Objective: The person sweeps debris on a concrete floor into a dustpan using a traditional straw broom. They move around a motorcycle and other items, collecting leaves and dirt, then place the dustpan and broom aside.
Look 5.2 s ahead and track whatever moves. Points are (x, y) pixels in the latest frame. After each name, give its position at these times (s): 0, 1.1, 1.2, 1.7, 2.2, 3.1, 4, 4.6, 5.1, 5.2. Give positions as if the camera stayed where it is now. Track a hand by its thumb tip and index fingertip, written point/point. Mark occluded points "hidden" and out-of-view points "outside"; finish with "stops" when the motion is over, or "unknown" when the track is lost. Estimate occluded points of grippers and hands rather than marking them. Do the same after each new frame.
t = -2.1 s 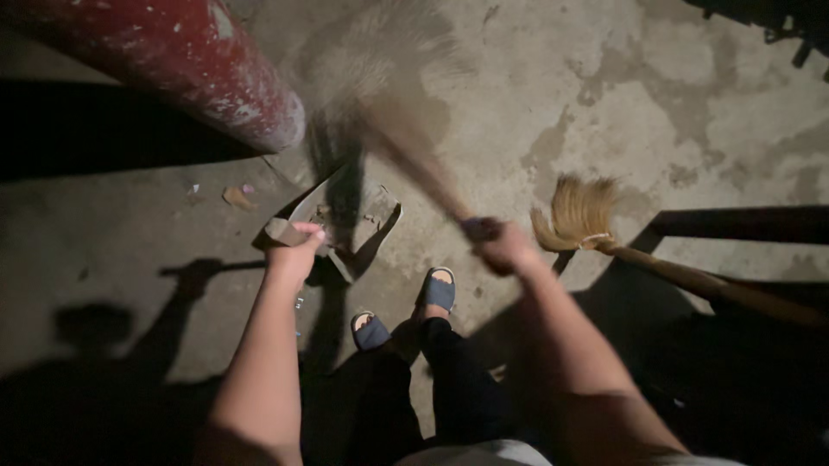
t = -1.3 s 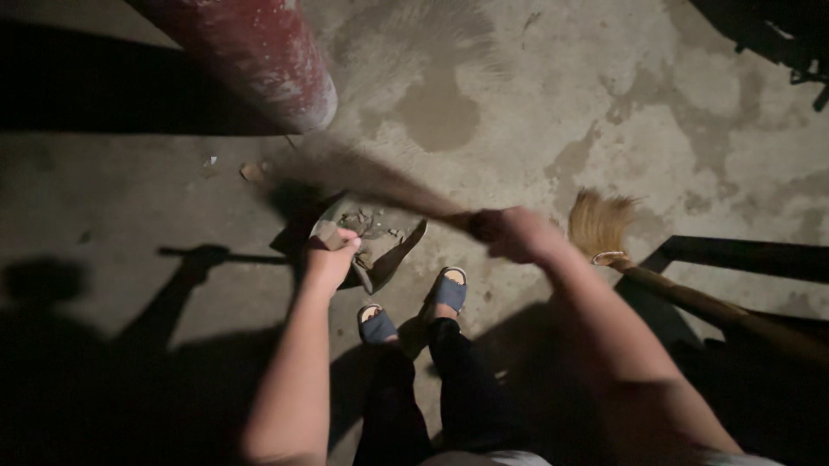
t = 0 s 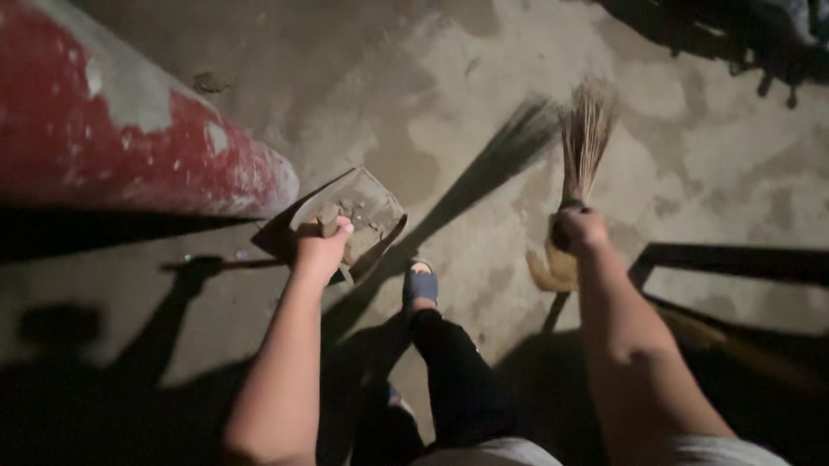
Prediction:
stiff straw stick broom: (582, 162) (357, 151) (325, 141) (405, 101) (452, 109) (402, 175) (421, 66) (375, 51) (402, 54) (359, 60)
long-handled dustpan: (352, 223) (350, 190) (348, 192) (340, 179) (346, 189) (353, 205) (358, 106) (358, 92) (356, 97) (346, 105)
left hand: (350, 226)/(347, 225) (341, 178)/(338, 174) (337, 181)/(335, 178) (339, 179)/(337, 176) (343, 198)/(340, 192) (331, 193)/(328, 189) (332, 113)/(329, 110) (342, 91)/(340, 90) (339, 95)/(336, 93) (333, 94)/(329, 92)
right hand: (558, 212)/(564, 212) (408, 201)/(407, 186) (410, 193)/(407, 174) (418, 169)/(423, 157) (436, 188)/(454, 175) (432, 255)/(443, 231) (465, 158)/(476, 134) (425, 118)/(424, 104) (418, 125)/(427, 131) (411, 132)/(417, 122)

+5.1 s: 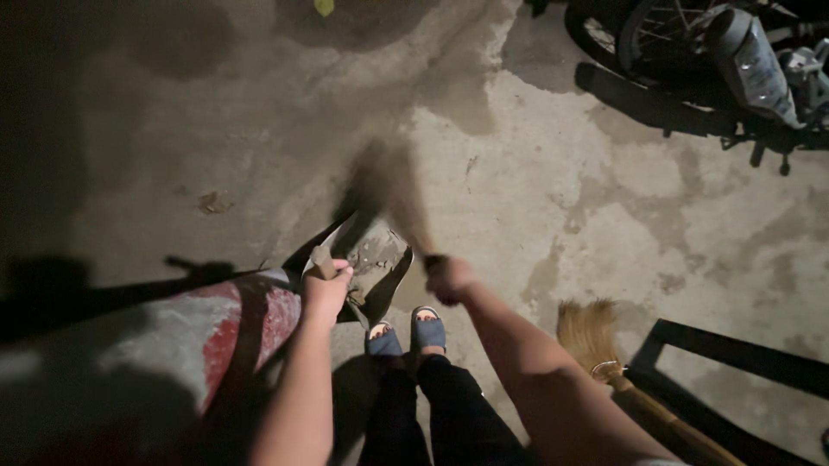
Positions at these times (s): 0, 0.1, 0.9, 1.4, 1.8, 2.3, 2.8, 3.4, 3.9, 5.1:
stiff straw stick broom: (407, 214) (367, 227) (482, 182) (461, 166) (634, 149) (452, 141) (650, 134) (560, 72) (488, 50) (469, 82)
long-handled dustpan: (367, 261) (358, 268) (365, 271) (352, 273) (352, 268) (345, 266) stops
left hand: (351, 269)/(348, 265) (345, 268)/(341, 263) (343, 273)/(327, 269) (324, 275)/(323, 278) (337, 269)/(339, 272) (418, 165)/(411, 175) (495, 157)/(486, 161) (550, 130)/(541, 150) (533, 117)/(527, 136) (474, 130)/(468, 145)
right hand: (428, 286)/(436, 282) (422, 295)/(426, 276) (473, 266)/(485, 258) (526, 260)/(535, 234) (606, 215)/(614, 217) (487, 219)/(490, 205) (605, 176)/(607, 183) (576, 144)/(583, 134) (549, 123)/(555, 100) (519, 145)/(511, 137)

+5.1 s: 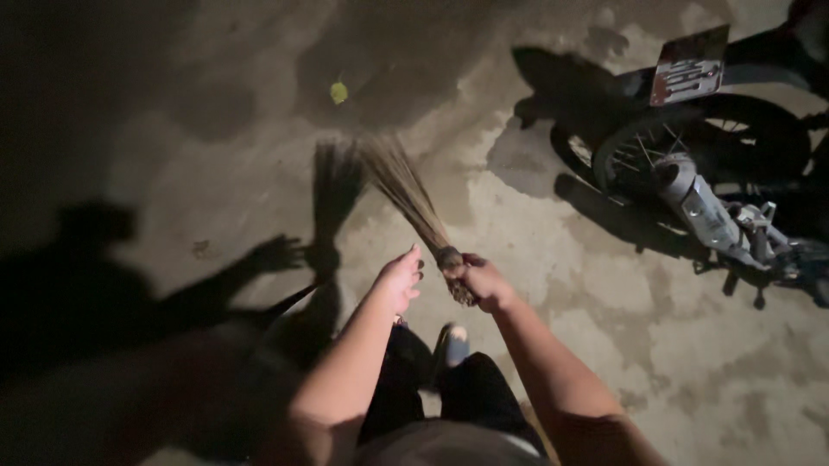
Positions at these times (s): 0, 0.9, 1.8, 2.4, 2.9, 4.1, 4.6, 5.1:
stiff straw stick broom: (414, 210) (428, 321) (315, 326) (300, 251) (336, 145) (278, 8) (281, 18) (239, 4)
long-handled dustpan: (295, 334) (295, 334) (319, 335) (299, 295) (255, 209) (168, 23) outside outside
left hand: (417, 247)/(418, 254) (368, 342)/(367, 343) (270, 364)/(260, 358) (194, 313)/(201, 314) (134, 175)/(131, 183) outside outside outside
right hand: (448, 272)/(447, 260) (472, 353)/(468, 357) (358, 363)/(358, 368) (346, 307)/(346, 302) (362, 188)/(359, 191) (260, 40)/(260, 47) (249, 29)/(249, 38) (202, 19)/(203, 25)

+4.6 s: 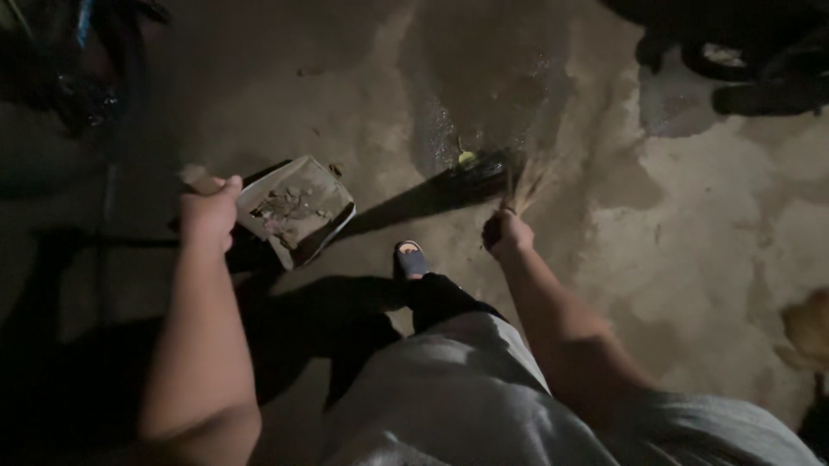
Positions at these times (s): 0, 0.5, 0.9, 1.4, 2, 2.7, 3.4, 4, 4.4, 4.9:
stiff straw stick broom: (522, 181) (443, 186) (341, 188) (377, 193) (323, 193) (298, 184) (325, 139) (293, 64) (276, 94) (266, 139)
long-handled dustpan: (295, 210) (246, 167) (218, 155) (221, 163) (217, 162) (206, 168) (204, 166) (178, 102) (170, 91) (169, 89)
yellow-green leaf: (466, 158) (466, 158) (466, 158) (466, 158) (466, 158) (370, 161) (190, 167) hidden hidden hidden
left hand: (237, 181)/(229, 188) (215, 131)/(210, 135) (236, 116)/(231, 113) (255, 112)/(253, 111) (248, 106)/(244, 107) (223, 113)/(219, 110) (138, 105)/(138, 114) (158, 35)/(150, 44) (165, 30)/(159, 40) (160, 66)/(165, 77)
right hand: (496, 210)/(497, 217) (424, 225)/(424, 228) (353, 260)/(365, 253) (361, 251)/(375, 243) (325, 265)/(342, 265) (339, 245)/(347, 235) (346, 212)/(367, 204) (291, 132)/(301, 126) (304, 152)/(320, 152) (274, 221)/(304, 211)

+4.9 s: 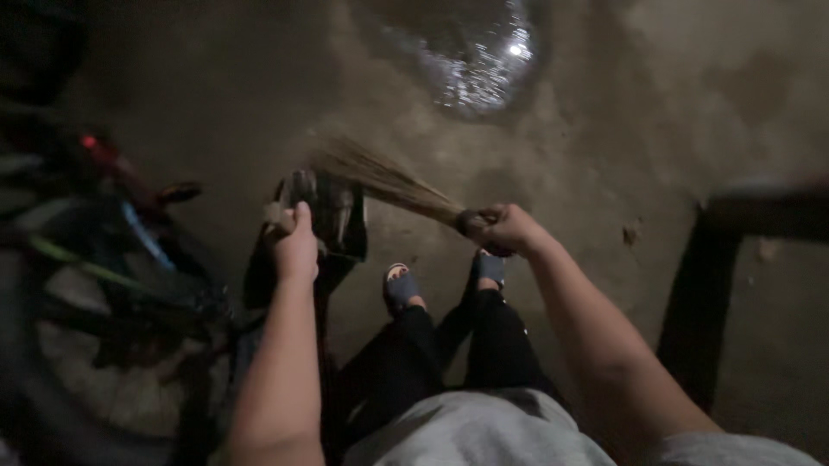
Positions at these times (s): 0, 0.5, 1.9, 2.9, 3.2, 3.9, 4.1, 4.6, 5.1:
stiff straw stick broom: (402, 190) (562, 176) (677, 203) (632, 211) (701, 147) (681, 180) (626, 189) (693, 112) (659, 21)
long-handled dustpan: (324, 217) (447, 189) (539, 196) (549, 184) (564, 180) (569, 187) (574, 191) (586, 181) (592, 152)
left hand: (301, 206)/(303, 214) (429, 185)/(417, 191) (555, 174)/(545, 165) (540, 156)/(526, 157) (545, 151)/(531, 155) (586, 159)/(569, 155) (579, 163)/(562, 163) (578, 162)/(562, 163) (580, 154)/(571, 162)
right hand: (477, 241)/(480, 216) (556, 261)/(572, 249) (687, 274)/(693, 263) (684, 277)/(679, 259) (703, 217)/(708, 203) (721, 251)/(717, 236) (651, 251)/(657, 242) (713, 197)/(713, 190) (665, 102)/(664, 101)

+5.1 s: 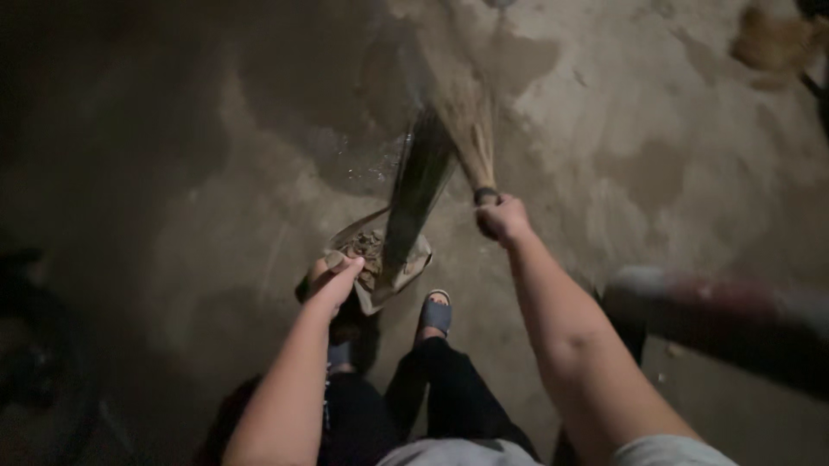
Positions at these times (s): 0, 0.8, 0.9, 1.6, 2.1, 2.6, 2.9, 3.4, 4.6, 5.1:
stiff straw stick broom: (469, 129) (423, 140) (382, 183) (342, 225) (432, 115) (351, 186) (352, 164) (296, 158) (313, 271) (402, 228)
long-handled dustpan: (380, 256) (378, 247) (377, 247) (351, 265) (305, 271) (291, 262) (286, 263) (284, 264) (300, 339) (305, 350)
yellow-green leaf: hidden hidden hidden (331, 274) (288, 283) (277, 274) (271, 274) hidden hidden hidden
left hand: (361, 259)/(358, 265) (384, 240)/(377, 243) (385, 242)/(379, 244) (347, 288)/(342, 297) (272, 291)/(276, 303) (237, 290)/(245, 307) (233, 297)/(243, 315) (248, 294)/(253, 309) (282, 396)/(291, 406) (288, 389)/(295, 394)
right hand: (479, 206)/(486, 203) (449, 193)/(450, 189) (433, 245)/(417, 228) (405, 258)/(400, 250) (440, 198)/(447, 183) (392, 272)/(380, 268) (420, 225)/(419, 209) (336, 211)/(327, 205) (412, 288)/(403, 264) (435, 289)/(436, 288)

